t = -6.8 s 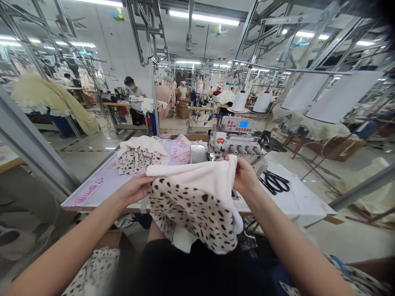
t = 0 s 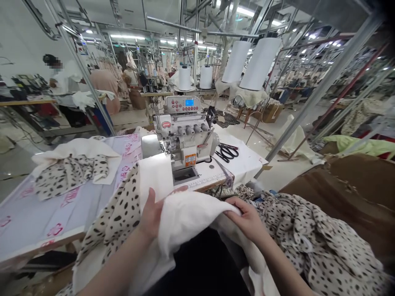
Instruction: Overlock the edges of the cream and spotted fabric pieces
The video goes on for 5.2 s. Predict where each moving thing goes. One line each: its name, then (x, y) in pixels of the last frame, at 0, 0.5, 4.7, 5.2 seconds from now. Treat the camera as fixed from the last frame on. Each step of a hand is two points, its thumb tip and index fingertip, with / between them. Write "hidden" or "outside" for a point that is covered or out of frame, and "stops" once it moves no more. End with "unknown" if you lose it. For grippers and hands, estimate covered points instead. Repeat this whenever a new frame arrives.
plain cream fabric piece: (191, 218) (205, 222) (54, 243) outside
left hand: (163, 192)/(187, 192) (202, 198)/(203, 197) (49, 189)/(48, 190) outside
right hand: (226, 209)/(224, 208) (210, 199)/(205, 192) (101, 187)/(103, 192) (72, 231)/(73, 231)

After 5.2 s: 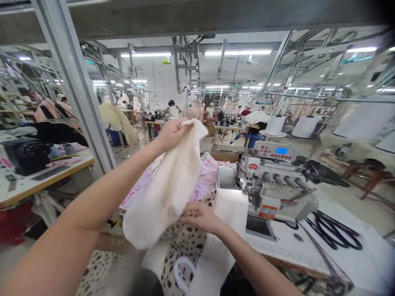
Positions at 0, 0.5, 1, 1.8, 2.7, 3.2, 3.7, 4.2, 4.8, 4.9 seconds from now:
plain cream fabric piece: (168, 185) (168, 172) (154, 174) (199, 230) (217, 232) (221, 227) (226, 233) (222, 232) (221, 230) (221, 228)
left hand: (191, 125)/(186, 133) (175, 99)/(166, 114) (162, 88)/(156, 100) (229, 171)/(225, 171) (243, 192)/(240, 193) (242, 193)/(238, 194) (243, 193)/(240, 195) (242, 192)/(241, 193) (241, 189)/(240, 190) (241, 188)/(240, 189)
right hand: (183, 219)/(181, 219) (189, 176)/(200, 154) (180, 227)/(175, 217) (227, 248)/(226, 231) (238, 246)/(239, 250) (231, 252)/(233, 258) (258, 206)/(254, 204) (251, 197)/(253, 200) (253, 195)/(252, 196) (254, 195)/(252, 196)

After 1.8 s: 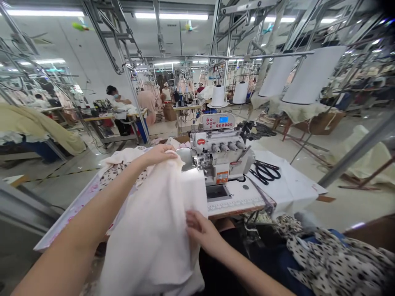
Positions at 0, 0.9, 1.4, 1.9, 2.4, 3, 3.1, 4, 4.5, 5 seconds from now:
plain cream fabric piece: (154, 230) (176, 221) (179, 214) (183, 218) (180, 218) (180, 216) (180, 215) (183, 206) (184, 208) (185, 210)
left hand: (177, 156)/(175, 156) (196, 171)/(194, 173) (195, 172)/(192, 175) (196, 172)/(194, 175) (195, 171)/(195, 173) (194, 168)/(194, 169) (194, 168)/(194, 169) (193, 167)/(193, 167) (192, 168)/(186, 172) (191, 166)/(187, 169)
right hand: (186, 231)/(184, 215) (199, 222)/(200, 225) (193, 230)/(196, 234) (209, 180)/(207, 178) (204, 173)/(206, 175) (206, 170)/(205, 172) (206, 170)/(205, 172) (207, 178)/(207, 181) (204, 209)/(217, 217) (208, 212)/(219, 218)

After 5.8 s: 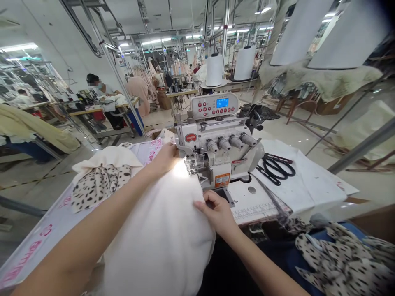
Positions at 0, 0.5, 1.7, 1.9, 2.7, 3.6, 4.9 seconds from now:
plain cream fabric piece: (162, 230) (164, 230) (166, 225) (165, 229) (159, 214) (160, 226) (157, 194)
left hand: (183, 156)/(185, 154) (179, 163)/(183, 153) (153, 203)/(151, 196) (152, 195)/(148, 189) (158, 158)/(156, 152) (162, 169)/(164, 169) (118, 213)/(115, 201)
right hand: (196, 202)/(207, 209) (198, 204)/(207, 211) (200, 247)/(221, 262) (204, 253)/(225, 270) (196, 206)/(204, 215) (194, 204)/(203, 212) outside

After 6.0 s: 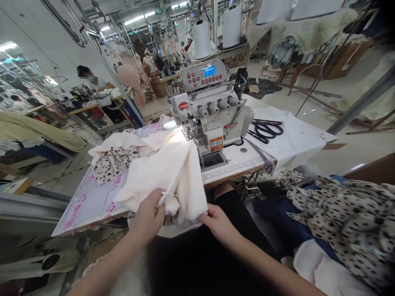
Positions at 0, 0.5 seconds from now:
spotted fabric hood with ears and cream band: (175, 215) (180, 230)
left hand: (161, 205)/(167, 202) (180, 209)/(189, 200)
right hand: (196, 216)/(191, 217) (193, 220)/(192, 231)

